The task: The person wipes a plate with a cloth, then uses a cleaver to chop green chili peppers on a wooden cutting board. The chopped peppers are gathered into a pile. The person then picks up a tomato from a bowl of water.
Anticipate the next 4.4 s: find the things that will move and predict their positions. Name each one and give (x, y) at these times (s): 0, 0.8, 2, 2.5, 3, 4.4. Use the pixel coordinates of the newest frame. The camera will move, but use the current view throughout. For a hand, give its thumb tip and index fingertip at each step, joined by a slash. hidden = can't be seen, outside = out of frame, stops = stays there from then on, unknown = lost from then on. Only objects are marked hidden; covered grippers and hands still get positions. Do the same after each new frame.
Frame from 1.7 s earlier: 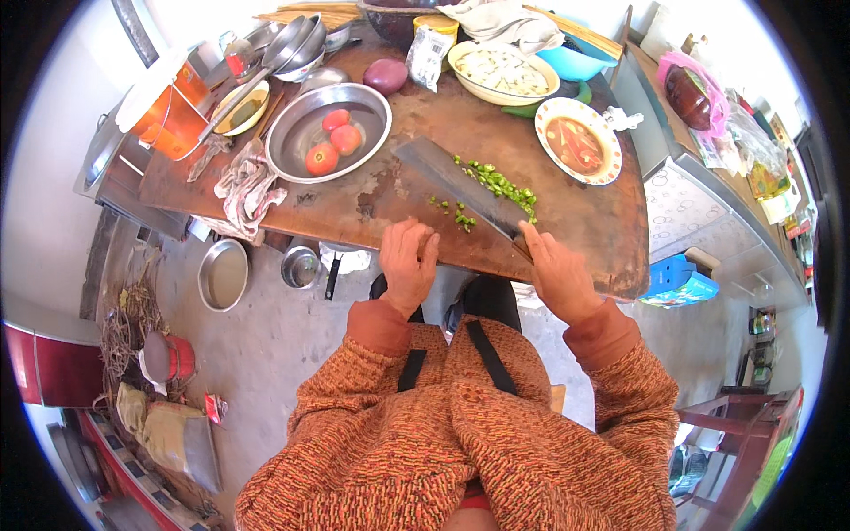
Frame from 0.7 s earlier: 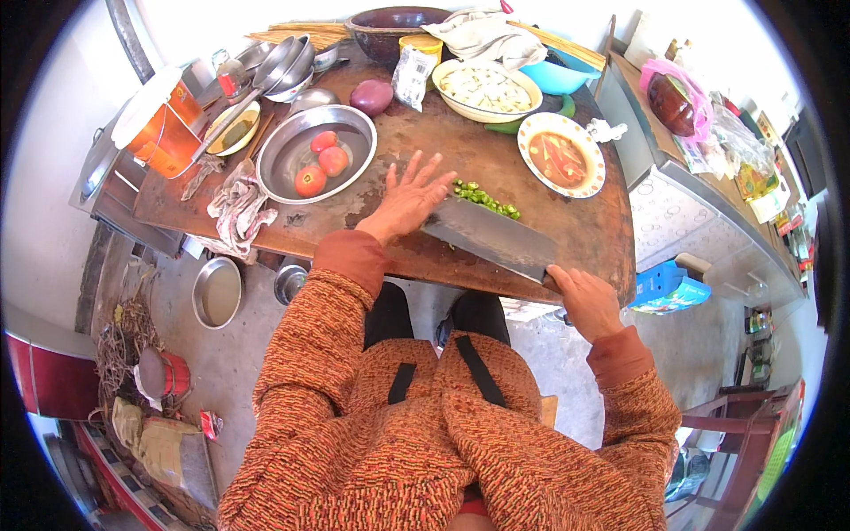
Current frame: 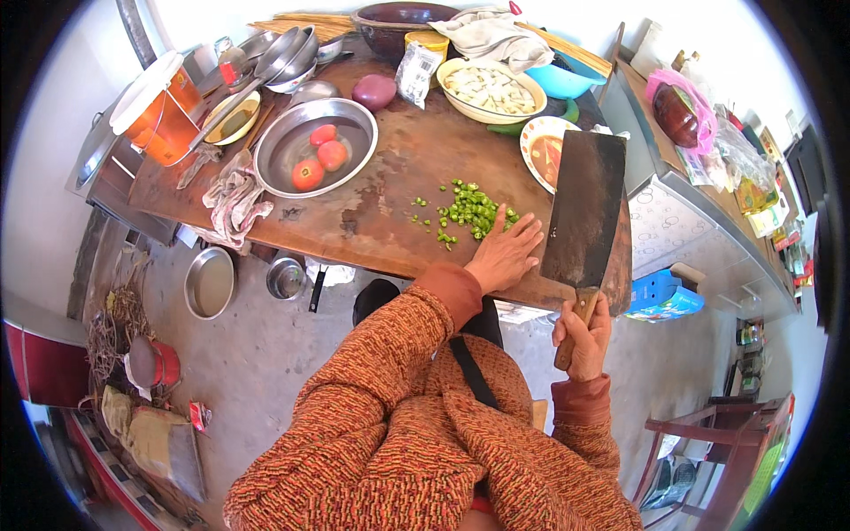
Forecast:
cleaver with wooden handle: (584, 223) (568, 233) (562, 236) (551, 237) stops
chopped green chili peppers: (470, 210) (453, 200) (444, 187) stops
left hand: (533, 258)/(538, 233) (463, 195)/(466, 167) (454, 242)/(416, 194) (433, 200)/(420, 167) (323, 186)/(311, 168) (323, 180)/(322, 148)
right hand: (568, 310)/(577, 293) (556, 322)/(566, 300) (553, 325)/(562, 304) (544, 329)/(554, 307) stops

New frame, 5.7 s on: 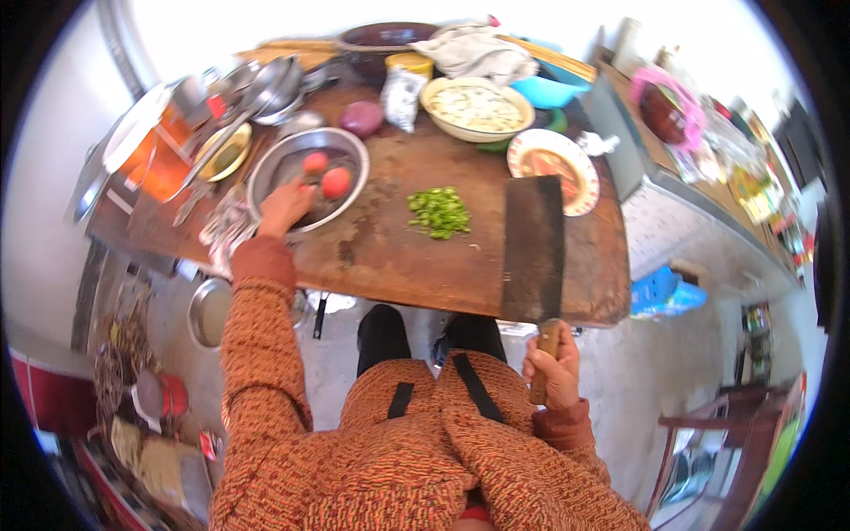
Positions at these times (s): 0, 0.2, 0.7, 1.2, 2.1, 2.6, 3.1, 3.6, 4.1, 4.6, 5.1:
cleaver with wooden handle: (535, 259) (529, 264) (530, 256) (526, 254) (534, 266) (510, 274) (499, 278) (481, 277) (467, 269) stops
red tomato: (303, 195) (297, 194) (293, 188) (284, 192) (297, 186) (303, 189) (315, 198) (398, 253) (388, 255) (372, 249) (369, 248)
left hand: (311, 190)/(303, 186) (306, 185)/(298, 186) (299, 195)/(295, 176) (295, 197)/(284, 184) (308, 199)/(289, 172) (309, 209)/(301, 171) (322, 216)/(314, 180) (388, 264)/(407, 233) (401, 269)/(384, 234) (366, 252)/(366, 228) (361, 248)/(360, 231)
right hand: (534, 351)/(544, 320) (529, 355)/(539, 321) (521, 351)/(529, 315) (519, 351)/(530, 311) (534, 354)/(544, 328) (519, 360)/(525, 329) (511, 363)/(516, 331) (500, 361)/(505, 324) (490, 356)/(496, 317) (488, 362)/(491, 324) (485, 359)/(489, 319)

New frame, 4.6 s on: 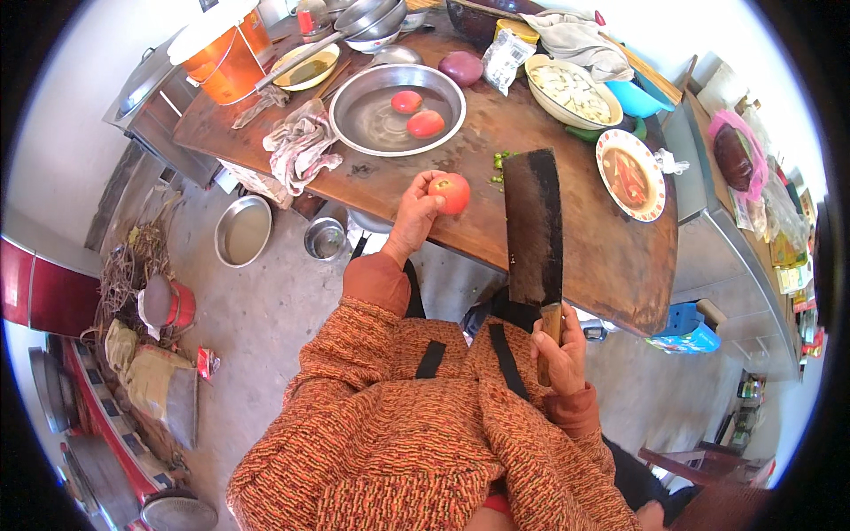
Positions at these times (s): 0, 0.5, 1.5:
red tomato: (449, 194) (445, 193) (382, 128)
left hand: (441, 195)/(444, 173) (437, 190)/(437, 175) (382, 140)/(384, 115)

